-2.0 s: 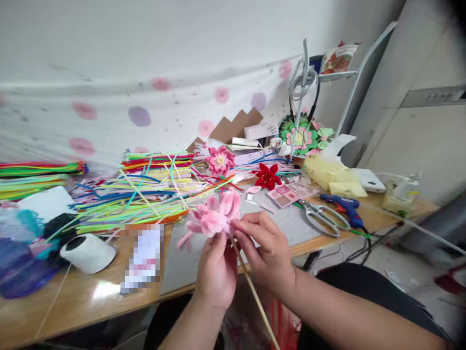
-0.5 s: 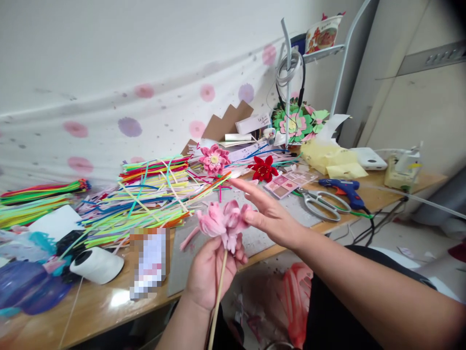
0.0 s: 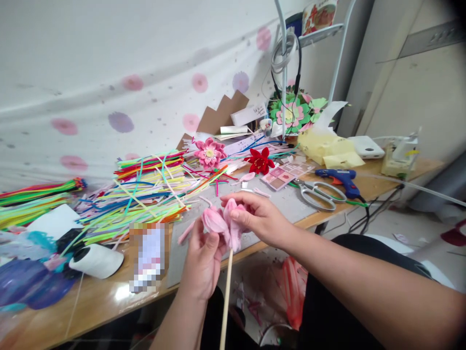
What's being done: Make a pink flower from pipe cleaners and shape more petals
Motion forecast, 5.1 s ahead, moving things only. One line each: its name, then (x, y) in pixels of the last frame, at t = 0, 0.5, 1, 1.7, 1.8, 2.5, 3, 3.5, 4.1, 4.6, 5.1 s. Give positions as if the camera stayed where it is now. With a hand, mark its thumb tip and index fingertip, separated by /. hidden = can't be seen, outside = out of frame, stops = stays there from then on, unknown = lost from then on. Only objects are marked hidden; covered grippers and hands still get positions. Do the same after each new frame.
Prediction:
pink pipe-cleaner flower on a wooden stick: (226, 226) (227, 227) (229, 224) (227, 222) (226, 223) (231, 225) (233, 224) (233, 223) (232, 203) (225, 208) (198, 209)
left hand: (217, 228)/(213, 211) (218, 223)/(222, 212) (216, 220)/(222, 212) (220, 221)/(222, 209) (226, 227)/(223, 208) (236, 237)/(231, 210) (227, 230)/(228, 209) (238, 239)/(232, 211) (227, 223)/(213, 206) (234, 227)/(232, 220) (205, 225)/(204, 227)
right hand: (229, 214)/(220, 202) (226, 222)/(218, 214) (234, 233)/(218, 205) (237, 230)/(223, 217) (235, 230)/(223, 218) (240, 215)/(226, 200) (242, 230)/(226, 207) (240, 230)/(228, 210) (234, 207)/(238, 192) (224, 208)/(223, 197) (259, 169)/(256, 164)

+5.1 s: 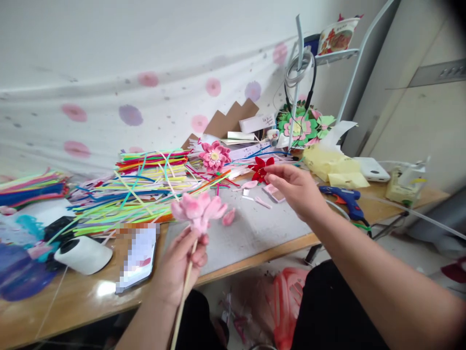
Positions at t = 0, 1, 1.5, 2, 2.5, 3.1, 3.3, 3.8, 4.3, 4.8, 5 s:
pink pipe-cleaner flower on a wooden stick: (199, 213) (160, 203) (171, 194) (195, 190) (200, 184) (211, 182) (208, 185) (210, 188) (207, 189) (203, 188) (203, 188)
left hand: (204, 231)/(203, 233) (169, 218)/(164, 228) (179, 209)/(174, 217) (199, 203)/(202, 206) (208, 199)/(203, 205) (218, 197)/(216, 197) (216, 197)/(214, 198) (213, 198)/(215, 201) (212, 199)/(212, 204) stops
right hand: (267, 179)/(263, 174) (249, 202)/(252, 206) (247, 215)/(252, 216) (252, 209)/(252, 214) (254, 221)/(253, 224) (272, 196)/(269, 200) (272, 192)/(268, 195) (234, 210)/(218, 194) (228, 214)/(220, 208) (237, 197)/(243, 201) (243, 190)/(250, 202)

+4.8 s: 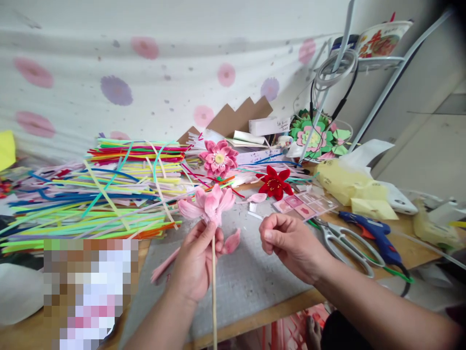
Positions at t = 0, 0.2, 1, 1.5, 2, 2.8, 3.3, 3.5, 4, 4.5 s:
pink pipe-cleaner flower on a wooden stick: (208, 207) (208, 207) (209, 207) (214, 209) (245, 224) (245, 222) (250, 228) (251, 227) (263, 232) (266, 232)
left hand: (220, 224)/(217, 229) (220, 225)/(216, 230) (219, 224)/(216, 228) (223, 227)/(219, 231) (249, 244)/(241, 246) (248, 245)/(235, 251) (241, 249)/(250, 249) (241, 247)/(246, 247) (267, 255)/(247, 261) (270, 257)/(251, 259)
right hand: (265, 234)/(269, 237) (271, 222)/(277, 239) (272, 233)/(280, 247) (270, 253)/(291, 262) (261, 233)/(259, 225) (259, 233)/(265, 231) (260, 232)/(259, 219) (263, 237)/(265, 221) (273, 235)/(263, 221) (283, 239)/(272, 220)

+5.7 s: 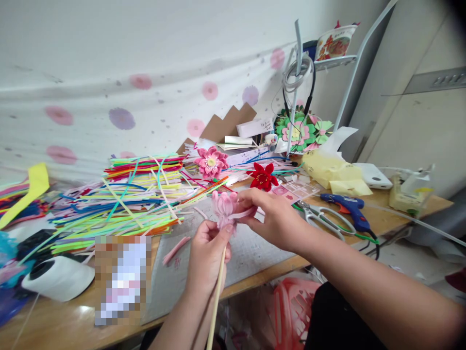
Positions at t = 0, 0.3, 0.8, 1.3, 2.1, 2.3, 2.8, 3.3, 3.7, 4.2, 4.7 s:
pink pipe-cleaner flower on a wooden stick: (228, 209) (227, 209) (228, 208) (227, 210) (220, 204) (222, 206) (210, 205) (211, 204) (211, 207) (229, 205) (224, 203)
right hand: (243, 219)/(233, 204) (240, 216)/(236, 220) (246, 215)/(241, 222) (233, 213)/(230, 198) (240, 216)/(240, 218) (229, 226)/(227, 224) (238, 223)/(236, 219) (248, 208)/(245, 211) (236, 223)/(236, 219) (240, 211)/(243, 215) (243, 216)/(244, 218)

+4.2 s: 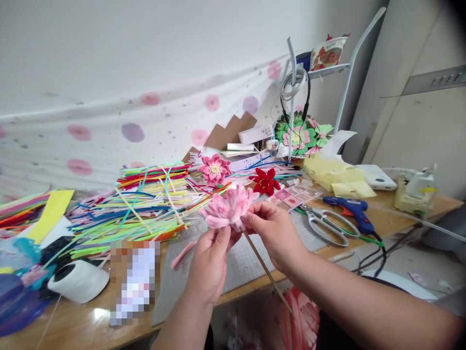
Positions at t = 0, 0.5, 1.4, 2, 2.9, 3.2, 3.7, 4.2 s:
pink pipe-cleaner flower on a wooden stick: (231, 209) (226, 208) (225, 205) (202, 212) (212, 212) (207, 213) (208, 212) (220, 222)
left hand: (231, 224)/(236, 216) (225, 217)/(225, 217) (226, 218)/(223, 218) (207, 223)/(213, 222) (216, 224)/(229, 222) (212, 225)/(224, 221) (213, 223)/(226, 220) (220, 234)/(233, 230)
right hand: (241, 215)/(245, 218) (244, 219)/(244, 221) (254, 216)/(260, 212) (260, 234)/(268, 240) (251, 223)/(255, 228) (252, 225)/(268, 229) (249, 229)/(254, 232) (253, 245)/(254, 246)

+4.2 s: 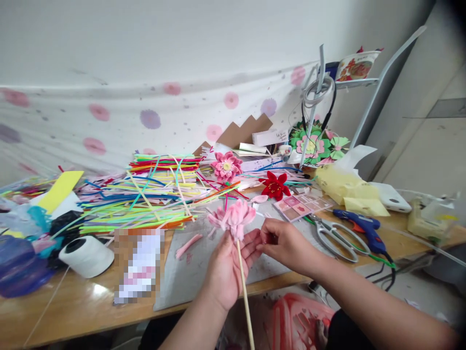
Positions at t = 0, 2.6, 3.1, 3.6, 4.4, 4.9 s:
pink pipe-cleaner flower on a wooden stick: (233, 218) (272, 172) (266, 173) (263, 171) (245, 191) (241, 196)
right hand: (264, 245)/(266, 246) (265, 219)/(261, 220) (261, 219)/(256, 221) (259, 219)/(255, 220) (259, 241)/(252, 248) (265, 239)/(273, 237)

